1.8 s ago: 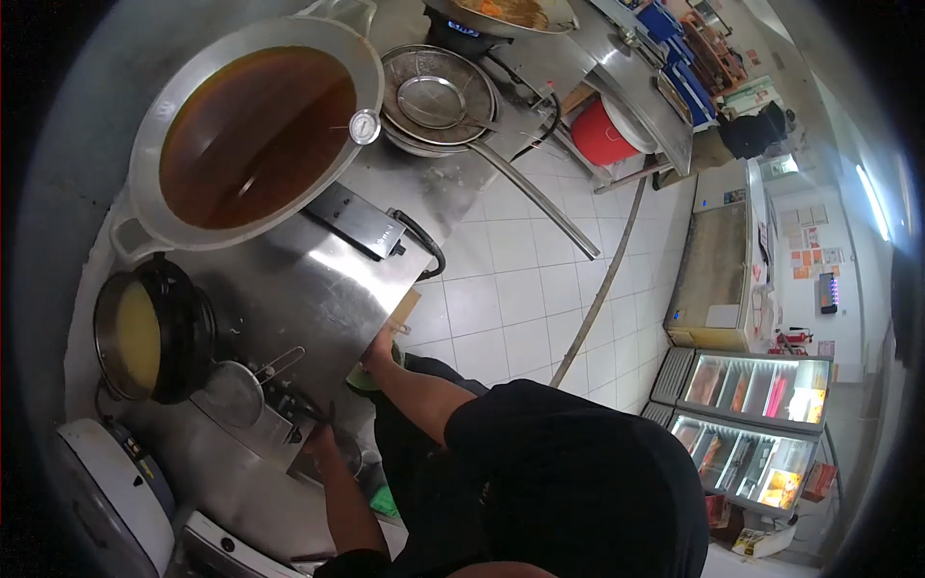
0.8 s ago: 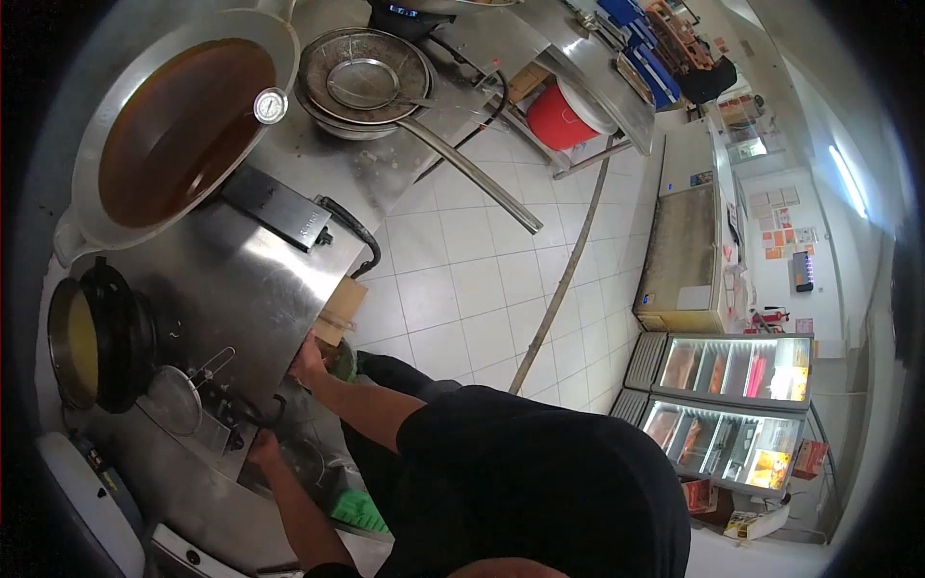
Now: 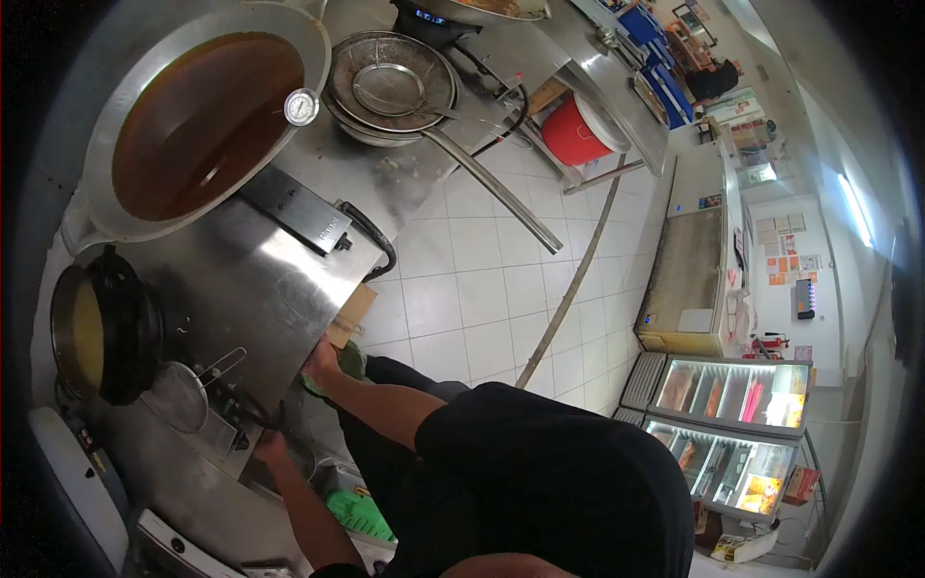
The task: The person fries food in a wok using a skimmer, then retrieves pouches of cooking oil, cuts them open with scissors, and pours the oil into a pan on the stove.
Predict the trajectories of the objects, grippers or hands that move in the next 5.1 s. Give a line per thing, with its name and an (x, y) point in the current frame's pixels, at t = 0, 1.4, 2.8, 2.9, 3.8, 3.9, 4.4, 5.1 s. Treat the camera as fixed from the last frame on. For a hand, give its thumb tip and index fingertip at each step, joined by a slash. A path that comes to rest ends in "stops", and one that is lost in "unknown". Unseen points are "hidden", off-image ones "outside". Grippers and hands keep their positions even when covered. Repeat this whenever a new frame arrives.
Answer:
left hand: (246, 435)/(246, 430) (466, 539)/(464, 530) outside outside outside outside outside outside
right hand: (320, 325)/(298, 331) (367, 383)/(365, 378) (271, 554)/(273, 551) (249, 564)/(252, 558) outside outside outside (389, 436)/(386, 434)

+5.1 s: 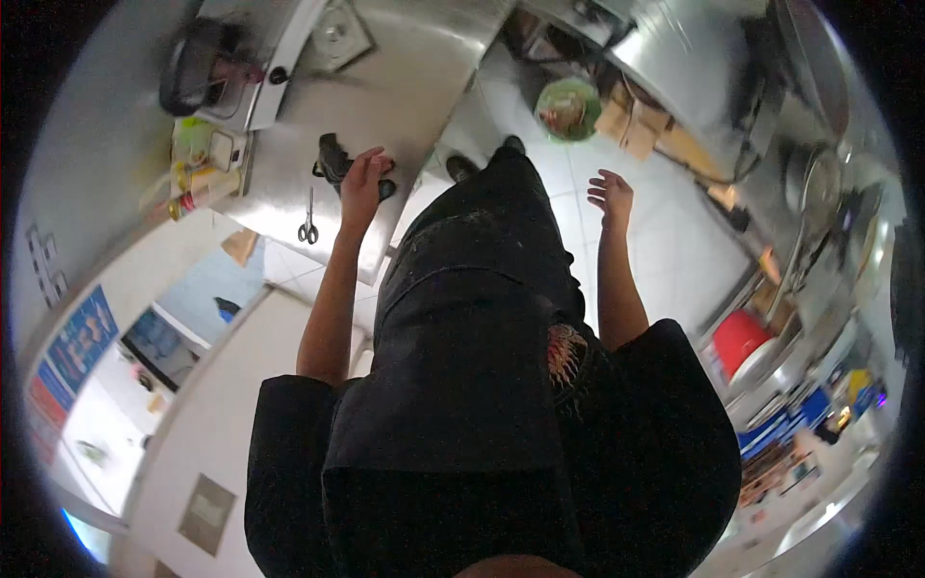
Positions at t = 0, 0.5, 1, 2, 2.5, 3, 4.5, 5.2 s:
copper frying pan with slotted spatula: hidden hidden hidden hidden hidden (628, 102) (274, 228) (318, 198)
left hand: (377, 158)/(383, 151) (495, 200)/(490, 204) (514, 190)/(510, 194) (470, 153)/(467, 159) (488, 197)/(489, 199) (500, 200)/(501, 202) (430, 255)/(433, 251) (466, 229)/(470, 226)
right hand: (607, 174)/(598, 171) (603, 274)/(597, 271) (590, 277)/(584, 276) (582, 231)/(582, 233) (617, 119)/(625, 122) (600, 147)/(601, 157) (364, 242)/(366, 224) (521, 191)/(516, 180)

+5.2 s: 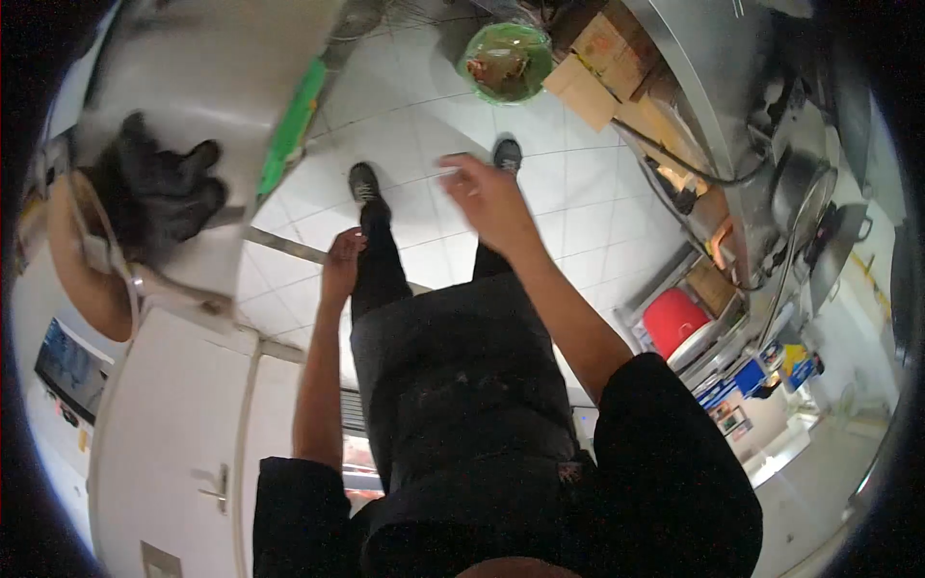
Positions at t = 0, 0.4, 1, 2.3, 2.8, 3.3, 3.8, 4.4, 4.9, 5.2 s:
full yellow oil pouch: hidden hidden hidden (587, 61) (575, 96) (524, 171) (523, 192) (523, 181) (535, 184) (554, 224)
full yellow oil pouch: hidden hidden hidden hidden hidden hidden hidden hidden (589, 59) (618, 85)
brown cardboard box: (603, 66) (598, 66) (585, 72) (573, 78) (573, 78) (591, 63) (592, 63) (598, 70) stops
left hand: (355, 238)/(362, 231) (500, 182)/(507, 179) (517, 189)/(521, 187) (529, 198)/(534, 197) (563, 140)/(552, 126) (531, 182)/(522, 176) (531, 202)/(524, 197) (530, 190)/(522, 185) (543, 195)/(534, 187) (559, 238)/(550, 225)
right hand: (452, 187)/(444, 166) (590, 98)/(599, 90) (594, 82)/(603, 73) (594, 77)/(602, 78) (596, 110)/(603, 118) (587, 84)/(590, 77) (574, 62)/(579, 56) (578, 41)/(578, 32) (584, 59)/(587, 47) (615, 92)/(624, 78)

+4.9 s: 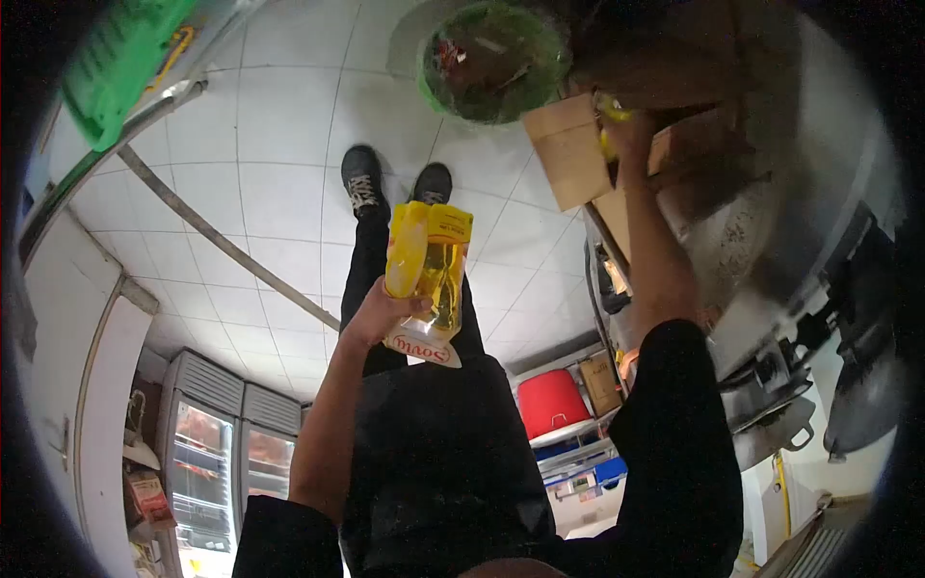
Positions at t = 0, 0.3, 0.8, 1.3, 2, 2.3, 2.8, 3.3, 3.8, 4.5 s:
full yellow oil pouch: (426, 280) (409, 396) hidden hidden hidden hidden hidden hidden hidden hidden
full yellow oil pouch: (613, 116) (647, 189) hidden hidden hidden hidden hidden hidden hidden hidden
left hand: (431, 303)/(425, 276) (413, 417)/(411, 378) unknown
right hand: (607, 113)/(621, 99) (645, 211)/(677, 198) unknown

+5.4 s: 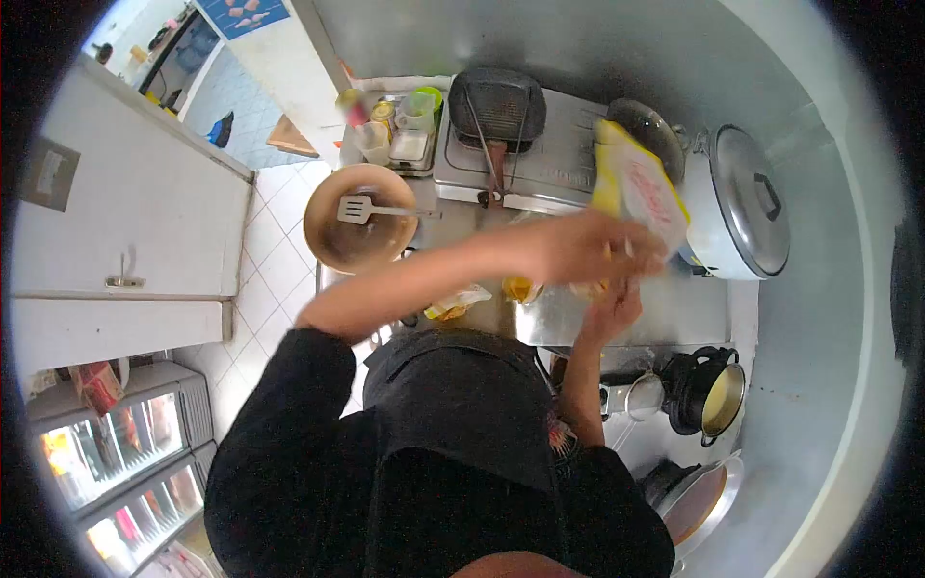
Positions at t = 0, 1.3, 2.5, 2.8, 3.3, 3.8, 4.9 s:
opened, nearly empty oil pouch: (636, 195) (699, 154) (686, 128) (684, 122) (688, 122) (679, 130) (680, 159)
left hand: (636, 263)/(652, 248) (374, 309)/(378, 296) (380, 298)/(381, 286) (384, 294)/(385, 283) (391, 284)/(392, 274) stops
right hand: (617, 268)/(621, 257) (712, 138)/(719, 142) (704, 112)/(702, 108) (704, 108)/(706, 108) (709, 105)/(710, 103) (703, 113)/(704, 110) (705, 160)/(704, 161)

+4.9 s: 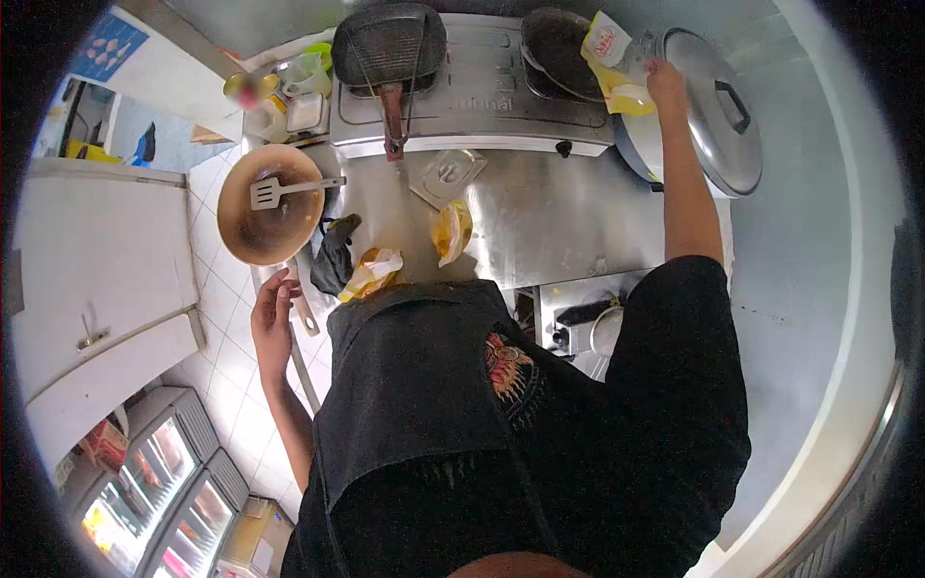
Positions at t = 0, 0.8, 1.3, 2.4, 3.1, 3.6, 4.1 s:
full yellow oil pouch: (451, 231) (451, 231) (451, 231) (467, 253) (382, 418) (411, 514) outside
opened, nearly empty oil pouch: (619, 66) (627, 149) (545, 200) stops
left hand: (286, 288)/(288, 272) (305, 309)/(308, 293) (316, 304)/(318, 288) (301, 306)/(305, 288) (371, 451)/(378, 427) (417, 530)/(417, 511) outside
right hand: (650, 65)/(650, 66) (618, 180)/(620, 174) (548, 228)/(557, 224) (486, 260)/(482, 253) (403, 466)/(398, 455) outside/(413, 577) outside

